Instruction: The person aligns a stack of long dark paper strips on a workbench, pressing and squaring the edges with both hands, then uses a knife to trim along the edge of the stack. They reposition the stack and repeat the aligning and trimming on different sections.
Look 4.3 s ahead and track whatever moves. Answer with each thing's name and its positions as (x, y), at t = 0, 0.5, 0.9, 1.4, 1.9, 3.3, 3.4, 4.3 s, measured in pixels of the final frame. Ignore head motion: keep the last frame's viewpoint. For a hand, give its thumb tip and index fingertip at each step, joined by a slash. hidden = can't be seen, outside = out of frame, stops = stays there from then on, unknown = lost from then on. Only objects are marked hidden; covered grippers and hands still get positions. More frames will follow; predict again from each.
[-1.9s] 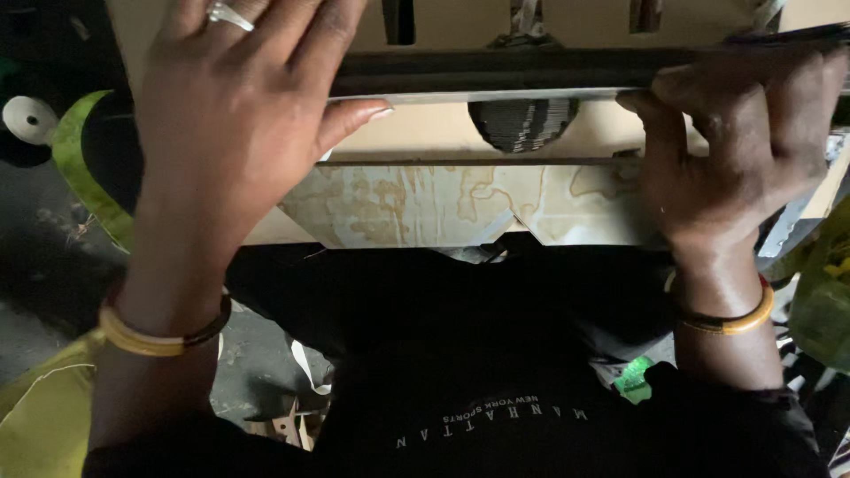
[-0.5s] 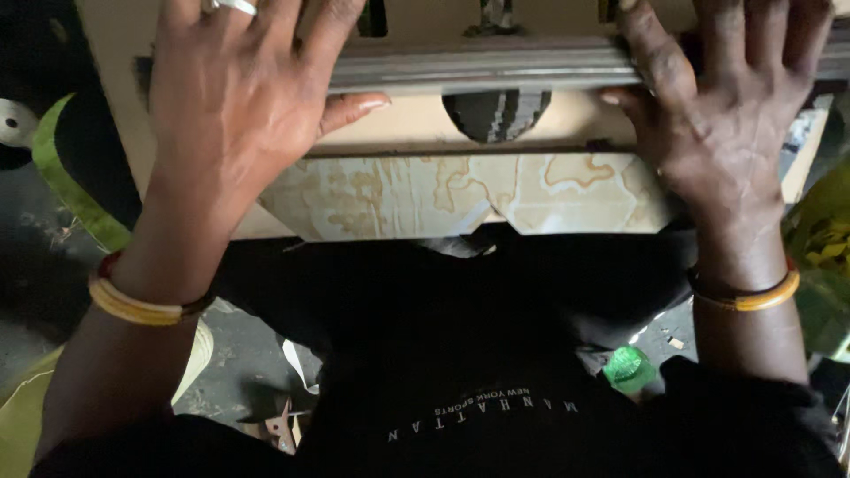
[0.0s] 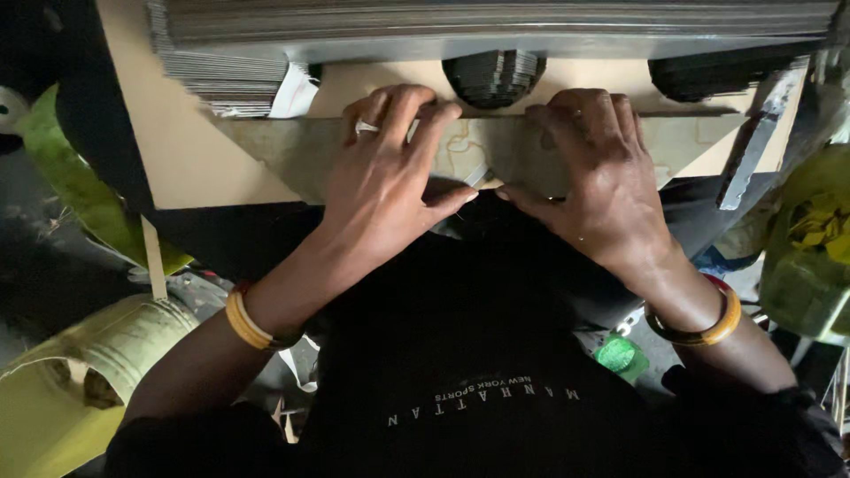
rust-stained notched metal sheet: (489, 146) (489, 140) (479, 147) (537, 51) (566, 47) (500, 44) (500, 43) (496, 53)
left hand: (465, 198)/(445, 106) (465, 188)/(449, 105) (416, 173)/(431, 158) (467, 69)/(514, 45) (504, 39)/(538, 26) (450, 71)/outside (446, 73)/outside (424, 80)/outside
right hand: (511, 194)/(537, 115) (513, 181)/(547, 108) (563, 161)/(567, 141) outside unknown

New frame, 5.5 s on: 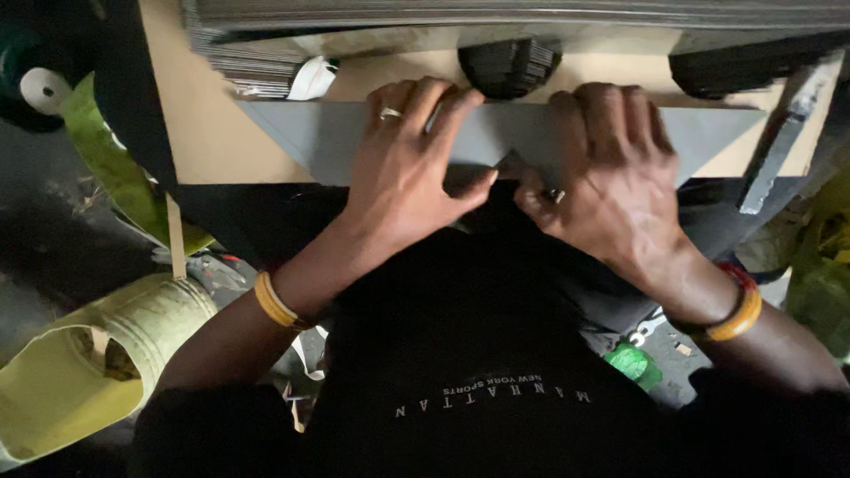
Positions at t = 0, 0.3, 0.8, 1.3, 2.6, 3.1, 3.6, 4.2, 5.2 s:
knife with tape-wrapped handle: (782, 137) (782, 137) (782, 137) (782, 137) (782, 137) (763, 157) (815, 213) (750, 116) (741, 165)
gray notched metal sheet: (509, 130) (518, 135) (473, 79) (420, 45) (522, 35) (512, 53) (525, 42) (522, 54) (528, 35)
left hand: (485, 179)/(471, 99) (469, 170)/(484, 142) (191, 38)/(181, 38) (187, 26)/outside (479, 22)/(478, 5) (455, 35)/(435, 34) (492, 38)/(471, 24) (482, 15)/(475, 32) (496, 28)/(482, 24)
right hand: (525, 166)/(568, 106) (585, 174)/(618, 145) (610, 142)/(605, 134) (618, 72)/(604, 70) (720, 100)/(802, 59) (766, 168)/(811, 140) (805, 242)/(842, 234) (692, 131)/(685, 123) (700, 175)/(708, 163)

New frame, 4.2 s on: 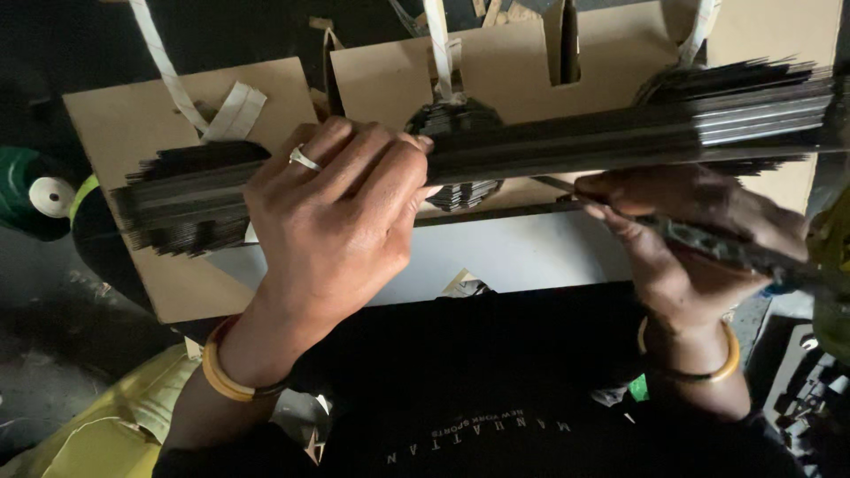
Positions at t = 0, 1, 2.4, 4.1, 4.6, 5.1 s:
knife with tape-wrapped handle: (697, 239) (705, 270) (630, 274) hidden hidden hidden
gray notched metal sheet: (458, 179) (456, 172) (475, 164) (451, 149) (465, 140) (460, 147)
left hand: (414, 143)/(407, 167) (428, 159)/(409, 169) (412, 145)/(423, 151) (362, 161)/(312, 121) unknown
right hand: (650, 229)/(644, 216) (667, 267)/(678, 245) (594, 248)/(608, 235) (623, 156)/(631, 80) (626, 154)/(605, 94) (576, 172)/(582, 111)

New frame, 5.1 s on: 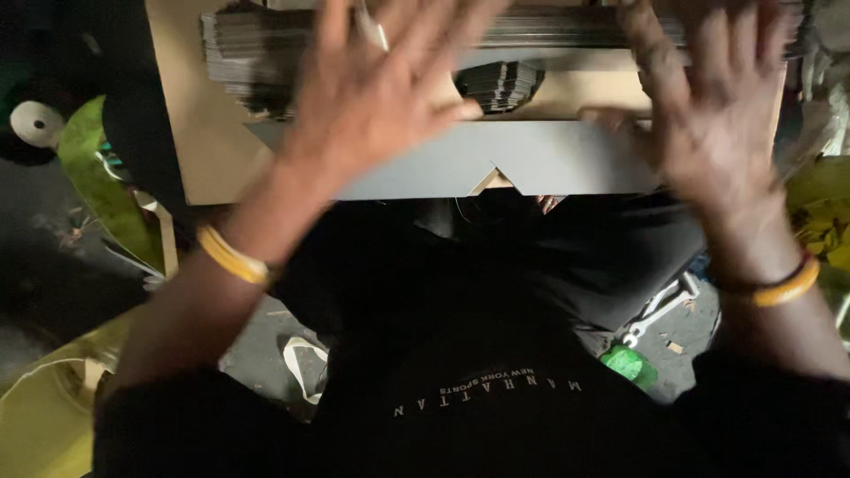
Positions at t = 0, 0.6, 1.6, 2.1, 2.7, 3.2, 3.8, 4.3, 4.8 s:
gray notched metal sheet: (495, 146) (494, 144) (541, 91) (537, 76) (502, 72) (504, 62) stops
right hand: (588, 106)/(608, 30) (519, 188)/(535, 122) outside/(837, 77) (837, 111)/(835, 67) (816, 84)/(813, 75) (711, 67)/(705, 64) (697, 70)/(690, 82) (644, 91)/(653, 86) (521, 181)/(541, 117)

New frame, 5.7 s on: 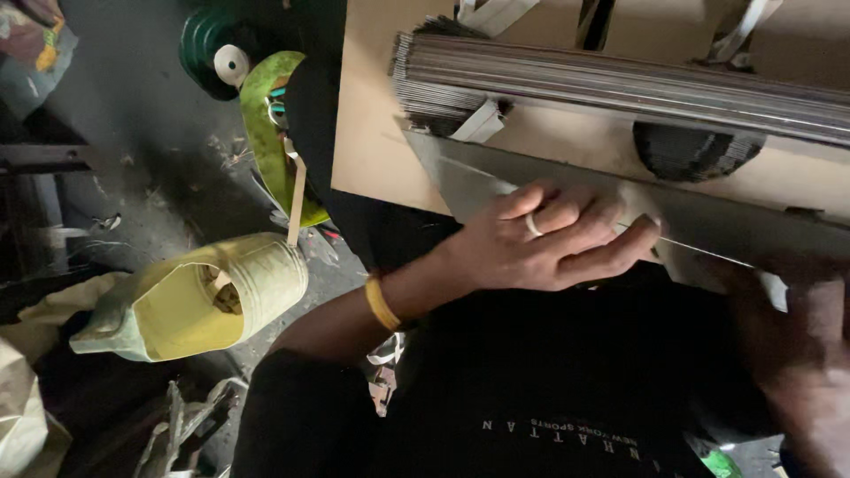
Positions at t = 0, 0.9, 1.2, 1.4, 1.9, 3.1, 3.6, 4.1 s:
gray notched metal sheet: (657, 219) (625, 113) (655, 121) (699, 125) (735, 119) (768, 125) (770, 140) (778, 141)
left hand: (608, 254)/(637, 227) (362, 68)/(360, 64) (402, 101)/(406, 72) (532, 125)/(532, 87) (678, 88)/(672, 110) (716, 106)/(732, 96) (703, 105)/(693, 126) (718, 113)/(712, 122)
right hand: (737, 276)/(765, 271) (739, 188)/(750, 167) (835, 174)/outside (830, 155)/outside outside unknown

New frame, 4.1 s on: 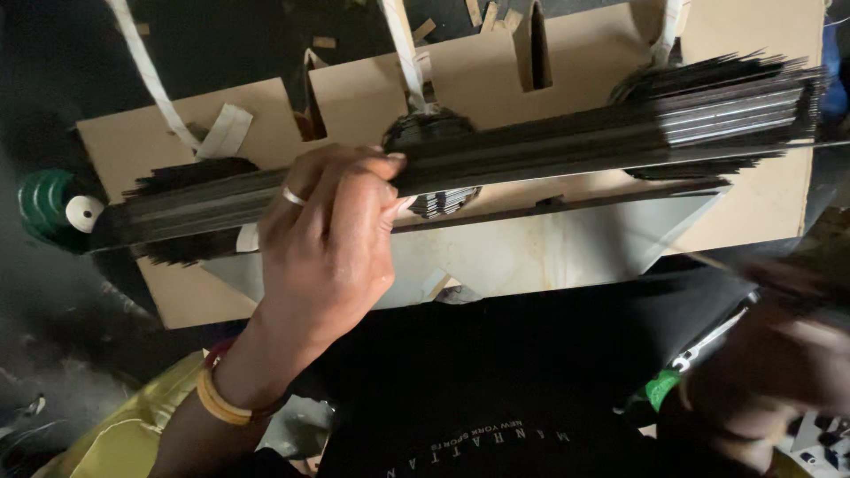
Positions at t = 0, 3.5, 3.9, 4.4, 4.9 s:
knife with tape-wrapped handle: (770, 281) hidden hidden (750, 214) (750, 214)
gray notched metal sheet: (438, 190) (437, 157) (439, 149) (439, 149) hidden
gray notched metal sheet with faint streaks: (438, 250) (438, 250) (438, 250) (445, 233) (443, 244)
left hand: (398, 176)/(383, 193) (357, 176)/(319, 110) (412, 221)/(389, 161) (443, 281)/(405, 206) (418, 282)/(401, 246)
right hand: (751, 281)/outside (602, 152)/(548, 103) (567, 181)/(562, 99) (492, 270)/(495, 202) (490, 274)/(523, 239)

